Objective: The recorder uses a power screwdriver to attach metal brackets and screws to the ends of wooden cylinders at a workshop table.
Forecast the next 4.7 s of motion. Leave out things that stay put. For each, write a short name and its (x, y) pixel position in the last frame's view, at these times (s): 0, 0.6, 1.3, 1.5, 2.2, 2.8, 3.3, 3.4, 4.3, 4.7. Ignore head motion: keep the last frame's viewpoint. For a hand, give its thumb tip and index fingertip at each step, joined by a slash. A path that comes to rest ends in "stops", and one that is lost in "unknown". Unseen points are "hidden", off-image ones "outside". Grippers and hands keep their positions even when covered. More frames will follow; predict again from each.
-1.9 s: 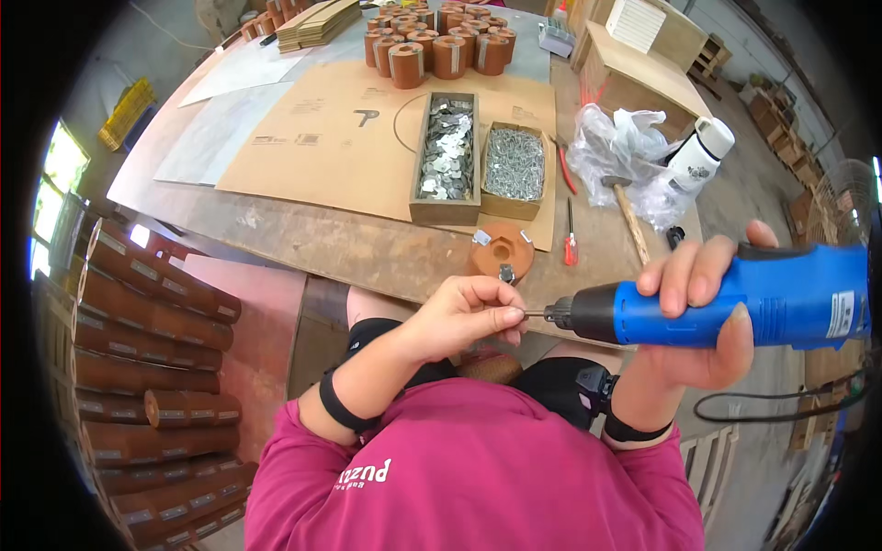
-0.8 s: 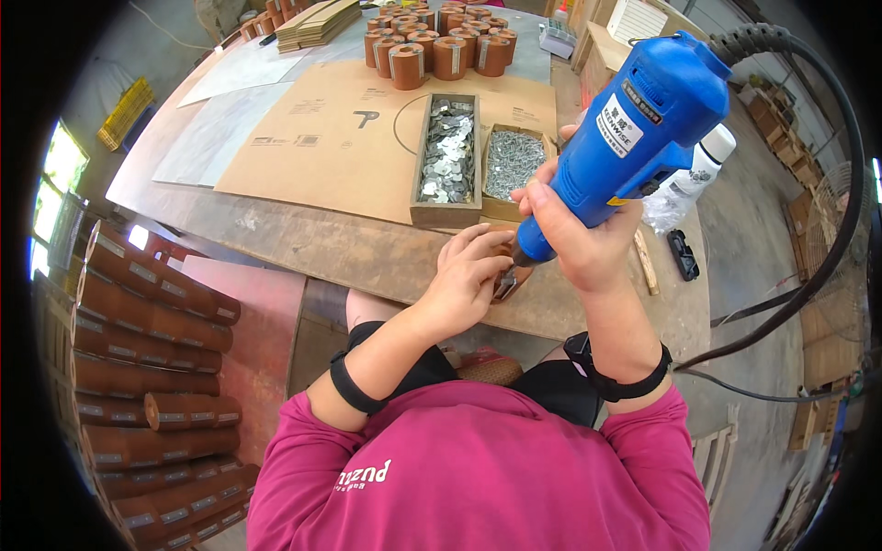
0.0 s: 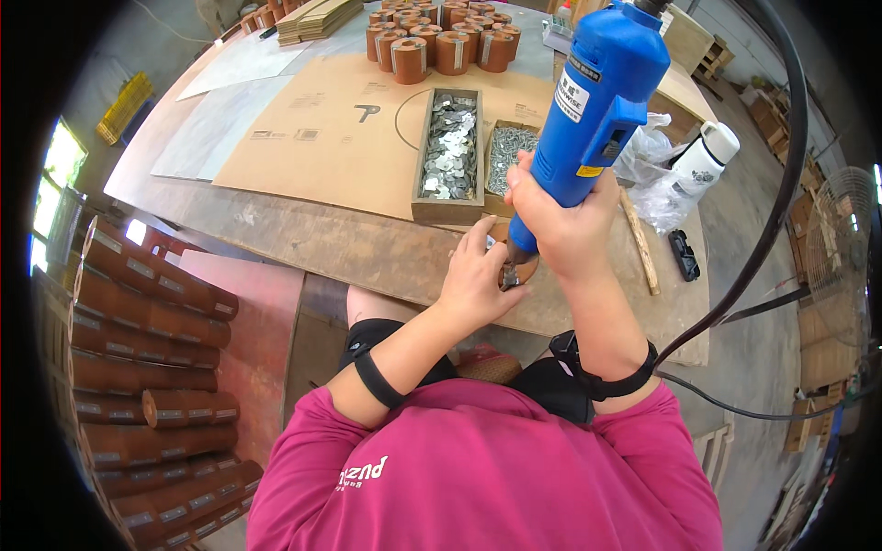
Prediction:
blue power screwdriver: (582, 131) (609, 149) (668, 246) (659, 253) (665, 262) (657, 257) (655, 253) (654, 253) (719, 252) (709, 264)
small metal bracket: (509, 277) (509, 277) (504, 275) (499, 269) (486, 251) (473, 234) stops
small silver screw: hidden hidden hidden hidden hidden hidden hidden hidden (509, 262) (515, 284)
left hand: (523, 291)/(514, 254) (519, 287)/(512, 248) (516, 289)/(504, 255) (508, 290)/(504, 260) (512, 266)/(500, 208) (494, 199)/(487, 156) (497, 183)/(503, 179) (496, 181)/(501, 178) (508, 267)/(509, 255) (511, 293)/(512, 281)
right hand: (519, 171)/(533, 153) (535, 180)/(558, 151) (641, 234)/(666, 220) (629, 244)/(652, 237) (641, 251)/(666, 238) (628, 251)/(654, 238) (622, 248)/(644, 242) (623, 248)/(650, 236) (730, 239)/(732, 189) (712, 263)/(725, 197)

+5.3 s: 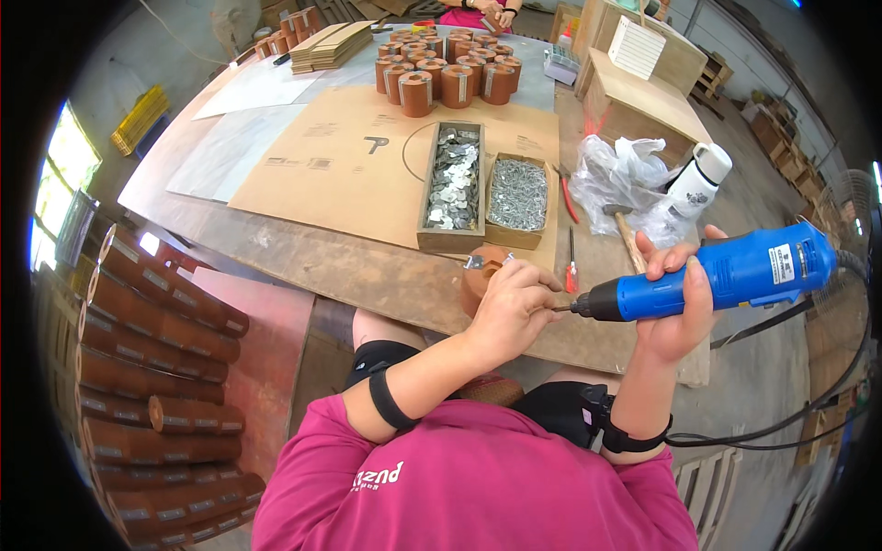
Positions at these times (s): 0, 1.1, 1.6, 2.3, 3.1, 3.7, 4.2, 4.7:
blue power screwdriver: (706, 278) (715, 307) (692, 327) (704, 334) (698, 348) (709, 353) (690, 311) (669, 301)
small silver screw: (555, 309) hidden hidden hidden (526, 331) (533, 355) (539, 342) (535, 321)
left hand: (554, 312)/(548, 304) (501, 236)/(504, 222) (496, 346)/(498, 327) (520, 353)/(523, 341) (511, 323)/(517, 331) (523, 348)/(526, 359) (529, 339)/(530, 351) (528, 290)/(546, 329)
right hand: (692, 270)/(711, 223) (705, 295)/(729, 260) (663, 317)/(691, 289) (688, 323)/(710, 295) (709, 353)/(732, 283) (718, 385)/(744, 291) (702, 312)/(712, 251) (689, 283)/(690, 263)

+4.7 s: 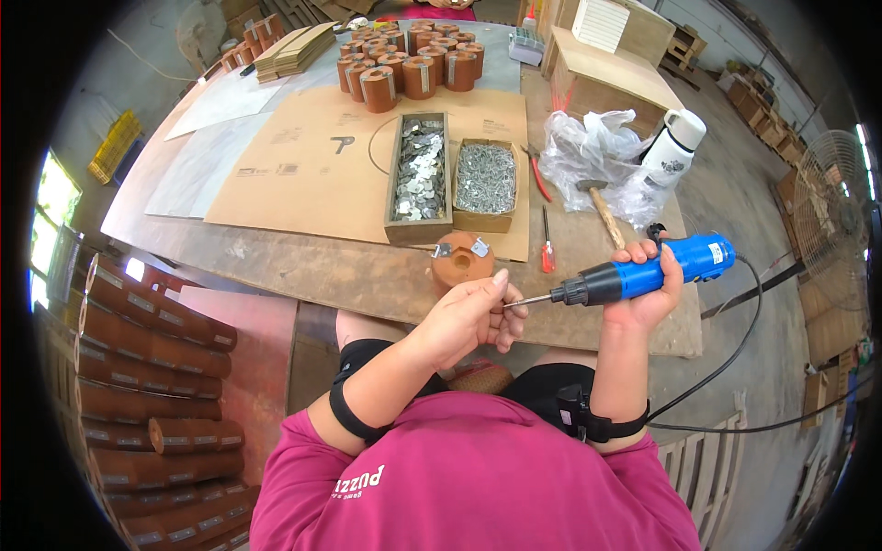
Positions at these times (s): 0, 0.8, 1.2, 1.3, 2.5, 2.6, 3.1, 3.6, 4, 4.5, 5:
blue power screwdriver: (648, 271) (677, 282) (699, 297) (693, 294) (699, 310) (698, 310) (700, 309) (696, 310) (685, 293) (688, 295) (666, 287)
small silver screw: (507, 304) (559, 290) (562, 297) (555, 289) hidden hidden hidden (561, 306) (549, 298) (544, 300) (532, 303)
left hand: (495, 273)/(518, 311) (410, 197)/(410, 194) (405, 211)/(399, 202) (393, 218)/(386, 207) (402, 194)/(403, 185) (398, 198)/(399, 188) (407, 213)/(408, 202) (415, 232)/(414, 220) (404, 238)/(404, 233) (420, 261)/(416, 250) (459, 285)/(465, 279)
right hand: (666, 252)/(666, 231) (704, 265)/(701, 249) (719, 283)/(712, 268) (704, 279)/(701, 265) (707, 292)/(708, 280) (704, 292)/(706, 280) (704, 291)/(707, 278) (698, 290)/(702, 278) (686, 271)/(686, 260) (699, 279)/(684, 274) (694, 269)/(693, 250)

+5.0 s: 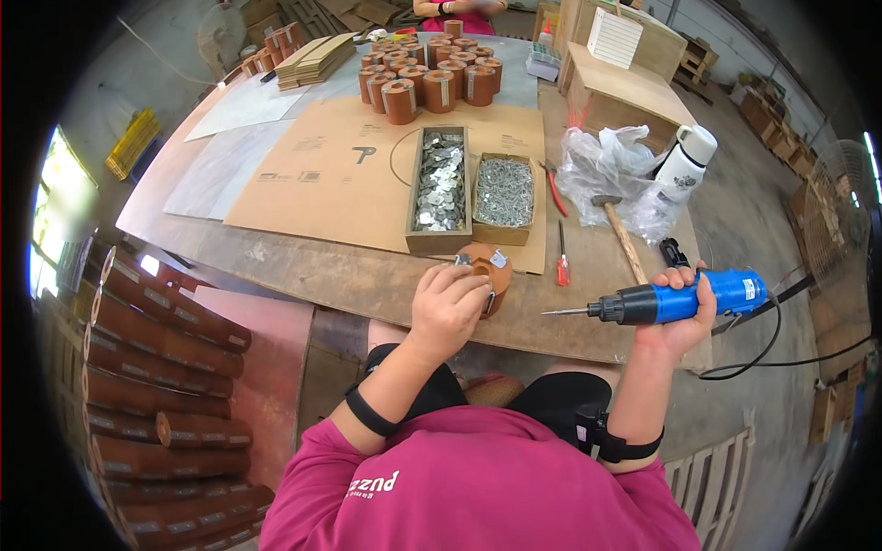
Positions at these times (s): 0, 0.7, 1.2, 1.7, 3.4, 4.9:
blue power screwdriver: (678, 299) (673, 289) (679, 276) (675, 275) (694, 290) (690, 285)
brown wooden cylinder: (485, 275) (482, 274) (485, 276) (490, 278) (502, 278) (467, 276)
left hand: (479, 293)/(485, 288) (482, 301)/(486, 289) (472, 279)/(481, 267) (494, 297)/(499, 288) (494, 309)/(492, 280) (469, 290)/(464, 267)
right hand: (705, 282)/(705, 263) (691, 273)/(695, 251) (691, 262)/(695, 245) (685, 260)/(690, 243) (691, 271)/(694, 254) (678, 265)/(687, 251)

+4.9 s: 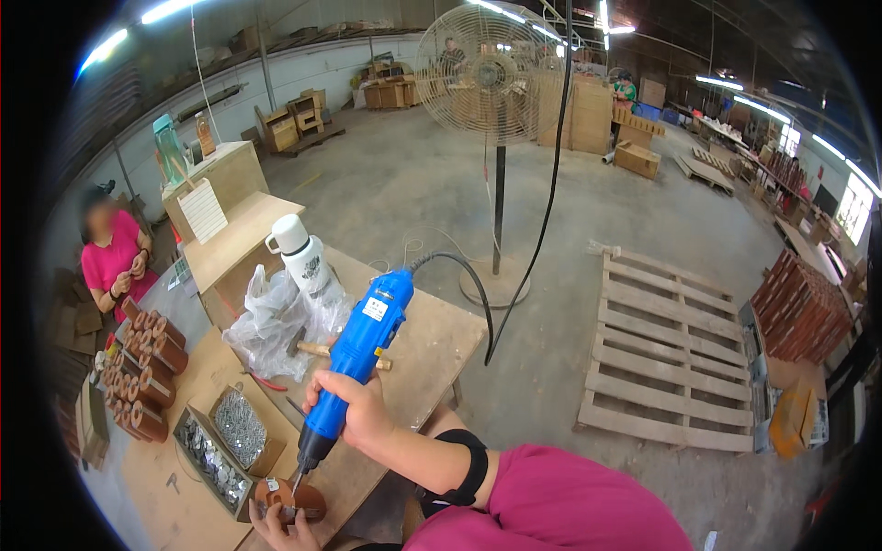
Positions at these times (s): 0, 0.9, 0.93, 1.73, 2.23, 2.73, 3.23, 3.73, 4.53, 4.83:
blue power screwdriver: (354, 361) (349, 369) (349, 368) (333, 383) (319, 391) (275, 396) (244, 404) (231, 412) (200, 419) (193, 421)
small metal bracket: (288, 514) (296, 513) (296, 513) (298, 504) (303, 501) stops
small silver screw: (294, 492) (290, 500) (290, 501) (307, 491) (300, 500) (274, 510) (265, 515) (261, 519) hidden hidden
right hand: (322, 373)/(330, 342) (322, 379)/(326, 348) (322, 379)/(327, 346) (316, 367)/(311, 338) (301, 383)/(293, 347) (254, 416)/(248, 363) (232, 449)/(220, 391) (229, 466)/(209, 410) (220, 482)/(211, 461) (214, 477)/(203, 459)

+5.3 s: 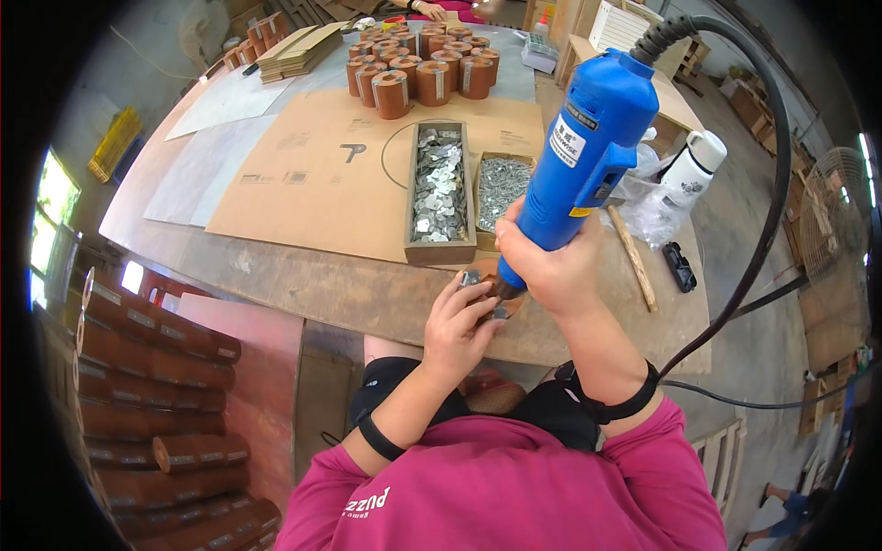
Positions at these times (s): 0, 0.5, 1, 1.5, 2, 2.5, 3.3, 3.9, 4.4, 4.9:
blue power screwdriver: (579, 165) (591, 178) (589, 175) (637, 240) (604, 272) stops
brown wooden cylinder: (493, 291) (491, 290) (491, 293) (491, 293) (485, 294) (491, 296) (389, 105) (416, 85) (415, 74) hidden
left hand: (495, 322)/(492, 302) (494, 321)/(490, 302) (493, 319)/(488, 300) (493, 316)/(486, 296) (496, 320)/(459, 263) (498, 328)/(460, 283) (399, 130)/(374, 116) (416, 101)/(391, 87) (378, 81)/(363, 86) (158, 332)/(154, 348)
right hand: (506, 222)/(522, 199) (515, 225)/(541, 180) (518, 224)/(541, 176) (614, 240)/(627, 230) (591, 278)/(615, 265) (561, 318)/(581, 291) (560, 316)/(571, 313) (561, 322)/(570, 318) (559, 320)/(567, 314) (566, 304)/(574, 297)

